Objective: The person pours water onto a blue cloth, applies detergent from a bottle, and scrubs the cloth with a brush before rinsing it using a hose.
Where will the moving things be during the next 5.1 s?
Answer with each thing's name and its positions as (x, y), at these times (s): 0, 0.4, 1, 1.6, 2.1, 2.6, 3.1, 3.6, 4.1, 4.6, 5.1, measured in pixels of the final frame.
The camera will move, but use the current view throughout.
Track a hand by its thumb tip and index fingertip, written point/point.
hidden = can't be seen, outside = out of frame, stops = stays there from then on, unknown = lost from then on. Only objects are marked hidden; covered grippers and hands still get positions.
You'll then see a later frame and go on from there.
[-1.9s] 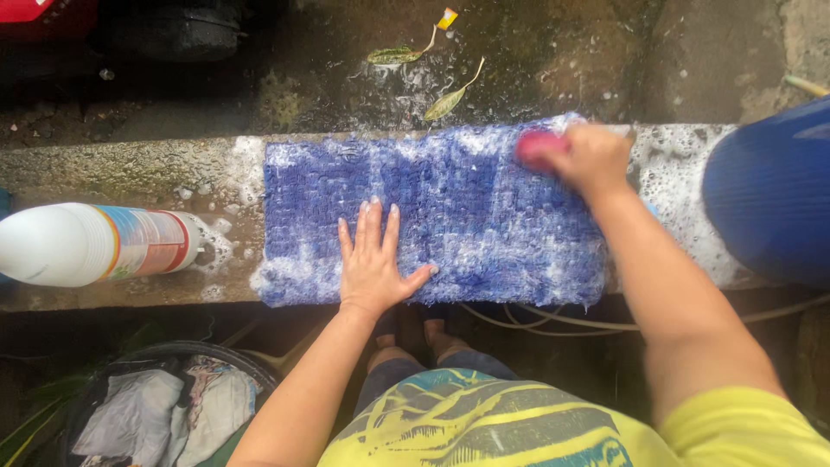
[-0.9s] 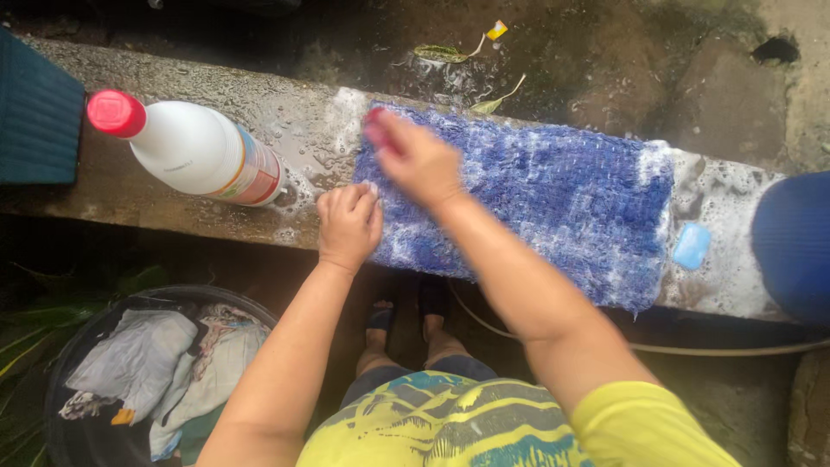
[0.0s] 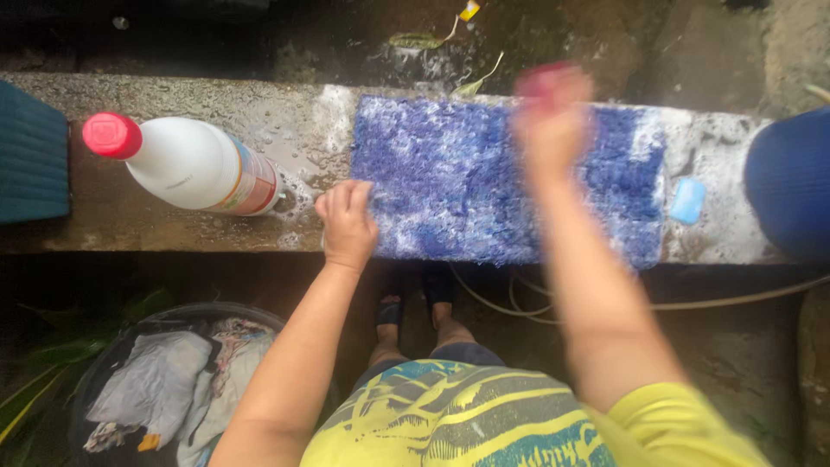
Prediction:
blue woven cloth: (503, 182) (494, 184) (514, 187) (499, 185) (497, 168) (419, 233) (386, 285) (315, 344) (347, 320) (467, 292) (453, 302)
red scrub brush: (550, 88) (668, 187) (602, 223) (497, 245) (734, 189) (677, 170) stops
beige water hose: (694, 305) (694, 305) (694, 305) (694, 305) (694, 305) (694, 305) (694, 305) (678, 285) (681, 283) (730, 368) (562, 361)
left hand: (366, 204)/(372, 185) (356, 209)/(365, 188) (359, 208)/(370, 186) (373, 198)/(343, 163) (353, 207)/(335, 196) (251, 268)/(248, 270) (244, 334)/(236, 336) (227, 352)/(227, 361) (310, 316)/(301, 310) (473, 264)/(470, 250) (471, 228)/(479, 249)
right hand: (526, 120)/(536, 98) (610, 172)/(629, 155) (538, 215)/(555, 196) (474, 227)/(478, 206) (669, 167)/(703, 163) (623, 255)/(653, 245) (643, 293)/(660, 286) (747, 224)/(767, 222) (766, 218)/(774, 212) (663, 356)/(661, 351) (583, 397)/(578, 381)

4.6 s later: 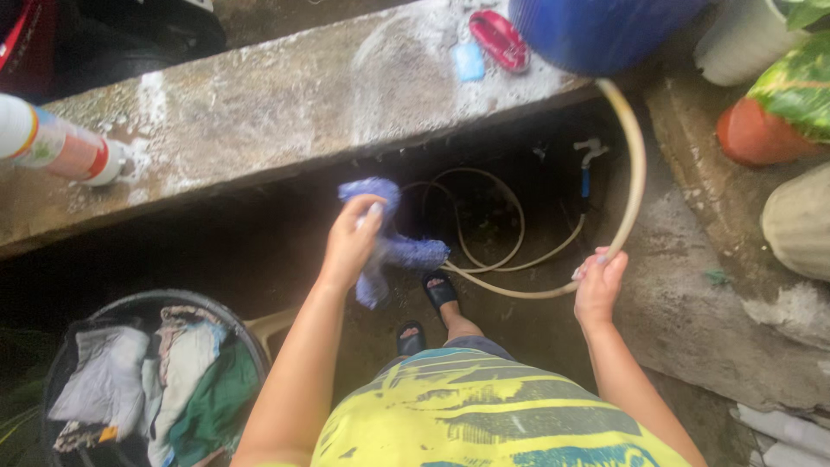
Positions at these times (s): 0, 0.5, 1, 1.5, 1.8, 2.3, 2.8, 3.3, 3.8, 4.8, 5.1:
blue woven cloth: (385, 240) (391, 262) (380, 272) (417, 256) (419, 247) (412, 241) (369, 257) (360, 269) (363, 245) (351, 247) (352, 244)
beige water hose: (625, 227) (473, 267) (454, 266) (470, 244) (474, 238) (435, 233) (375, 293) (340, 292) (317, 300) (293, 304) (289, 317)
faucet handle: (586, 144) (586, 144) (586, 144) (550, 175) (553, 166) (560, 145) stops
left hand: (378, 212)/(377, 203) (379, 187)/(401, 208) (371, 241)/(375, 246) (393, 235)/(402, 238) (403, 233)/(412, 236) (402, 223)/(406, 232) (368, 242)/(370, 238) (365, 242)/(367, 235) (364, 230)/(369, 225) (348, 228)/(351, 223) (341, 219)/(343, 215)
right hand: (600, 254)/(599, 251) (545, 318)/(539, 306) (531, 267)/(521, 269) (541, 177)/(564, 174) (546, 171)/(556, 170) (462, 241)/(449, 226) (426, 294)/(417, 249) (403, 280)/(389, 263) (386, 276)/(371, 262) (374, 269)/(358, 254) (366, 287)/(350, 273)

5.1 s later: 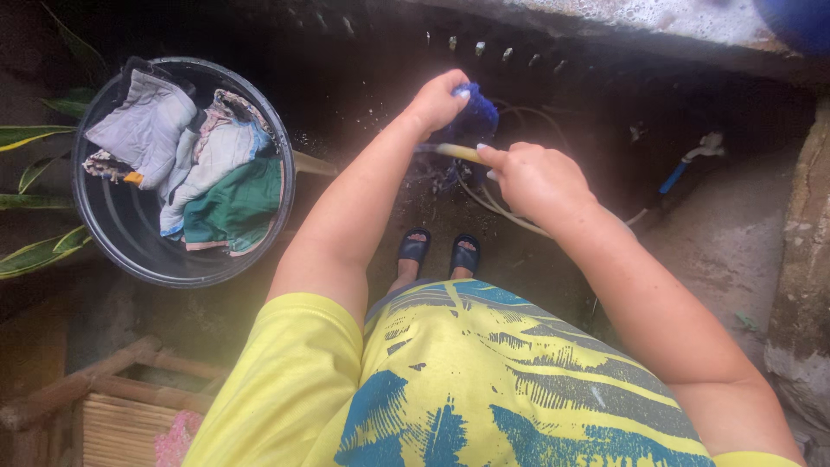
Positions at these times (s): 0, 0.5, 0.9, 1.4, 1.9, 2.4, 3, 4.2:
blue woven cloth: (463, 130) (452, 124) (451, 129) (450, 138) (440, 159) (428, 175) (424, 166) (427, 153)
beige water hose: (467, 154) (464, 162) (490, 135) (508, 136) (480, 144) (467, 170) (450, 177) (474, 154)
left hand: (469, 96)/(471, 93) (466, 76)/(468, 75) (468, 87)/(470, 84) (464, 99)/(464, 96) (449, 124)/(449, 117) (428, 132)/(431, 124) (419, 153)/(415, 144) (422, 129)/(417, 136)
right hand: (497, 175)/(481, 154) (494, 182)/(476, 161) (519, 158)/(506, 136) (538, 152)/(525, 131) (508, 168)/(492, 148) (497, 191)/(478, 168) (483, 197)/(463, 175) (505, 173)/(488, 148)

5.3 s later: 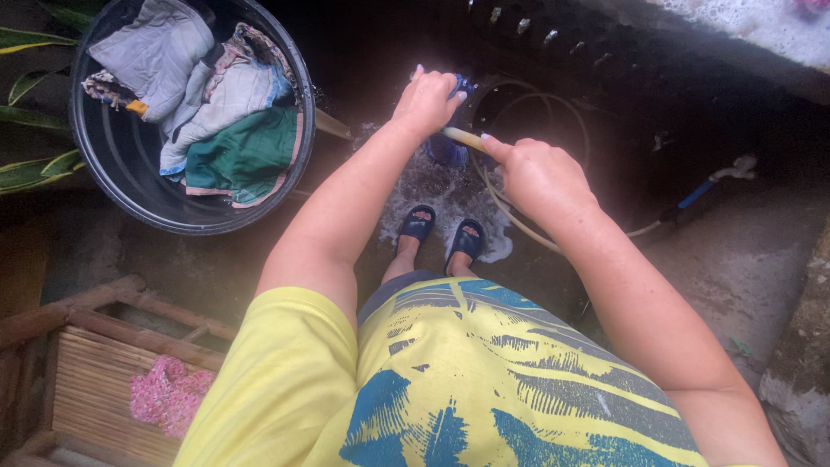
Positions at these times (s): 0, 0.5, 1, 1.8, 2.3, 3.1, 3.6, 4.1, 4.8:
blue woven cloth: (450, 130) (444, 115) (436, 130) (444, 119) (448, 129) (464, 129) (453, 143) (466, 171) (520, 171)
beige water hose: (472, 141) (489, 143) (478, 128) (502, 139) (495, 127) (479, 145) (491, 190) (454, 137) (549, 131)
left hand: (462, 94)/(448, 92) (465, 67)/(446, 71) (458, 87)/(447, 83) (464, 89)/(451, 91) (466, 104)/(456, 105) (478, 121)/(474, 111) (482, 135)/(480, 120) (421, 160)/(409, 157) (426, 146)/(442, 142)
right hand: (508, 168)/(487, 141) (522, 172)/(498, 145) (513, 158)/(492, 128) (532, 168)/(515, 139) (524, 155)/(507, 127) (499, 156)/(488, 143) (487, 152)/(485, 146) (474, 151)/(467, 131) (580, 173)/(583, 129)

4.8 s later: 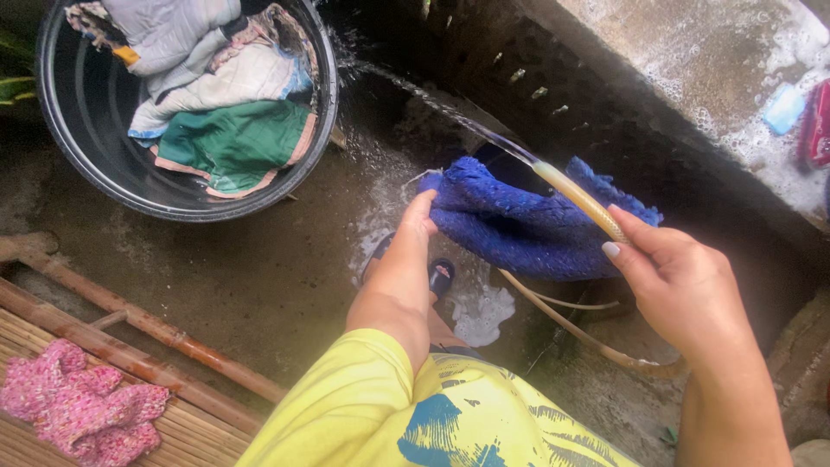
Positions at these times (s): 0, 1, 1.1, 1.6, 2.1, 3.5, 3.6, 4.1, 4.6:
blue woven cloth: (532, 227) (483, 160) (488, 165) (473, 176) (491, 171) (459, 205) (460, 207) (466, 188) (469, 151)
beige water hose: (586, 205) (526, 192) (528, 191) (543, 201) (539, 170) (478, 228) (478, 231) (483, 192) (529, 187)
left hand: (440, 178)/(455, 179) (481, 176)/(479, 152) (481, 178)/(488, 155) (488, 163)/(493, 157) (503, 149)/(485, 120) (509, 187)/(498, 199) (508, 186)/(497, 198) (498, 148)/(497, 161) (484, 130)/(486, 133)
right hand: (608, 249)/(615, 211) (545, 222)/(537, 196) (548, 220)/(539, 194) (559, 225)/(550, 201) (548, 206)/(547, 176) (494, 133)/(498, 129) (492, 134)/(495, 127) (481, 192)/(496, 166) (549, 218)/(543, 186)

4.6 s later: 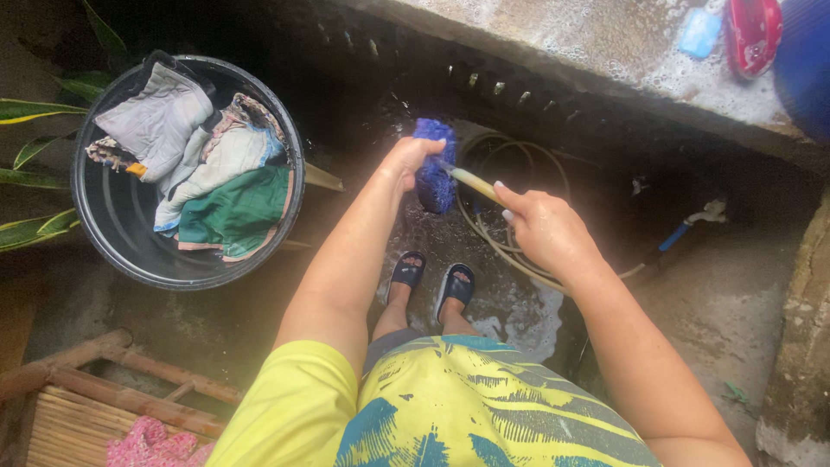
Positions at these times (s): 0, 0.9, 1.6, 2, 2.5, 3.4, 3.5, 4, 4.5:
blue woven cloth: (436, 166) (454, 149) (436, 162) (439, 158) (440, 145) (445, 142) (443, 141) (444, 155) (444, 158)
beige water hose: (484, 189) (489, 193) (496, 170) (500, 176) (456, 168) (463, 168) (457, 159) (464, 159) (473, 172)
left hand: (443, 142)/(447, 144) (448, 122)/(455, 121) (449, 122)/(454, 121) (447, 123)/(452, 122) (442, 113)/(447, 117) (442, 108)/(450, 107) (444, 113)/(451, 111) (455, 122)/(459, 127) (451, 118)/(458, 124)
right hand: (511, 213)/(497, 184) (509, 210)/(495, 191) (517, 189)/(505, 173) (518, 191)/(507, 177) (487, 191)/(470, 171) (493, 195)/(476, 174) (491, 187)/(473, 164) (489, 176)/(475, 159) (494, 187)/(483, 168)

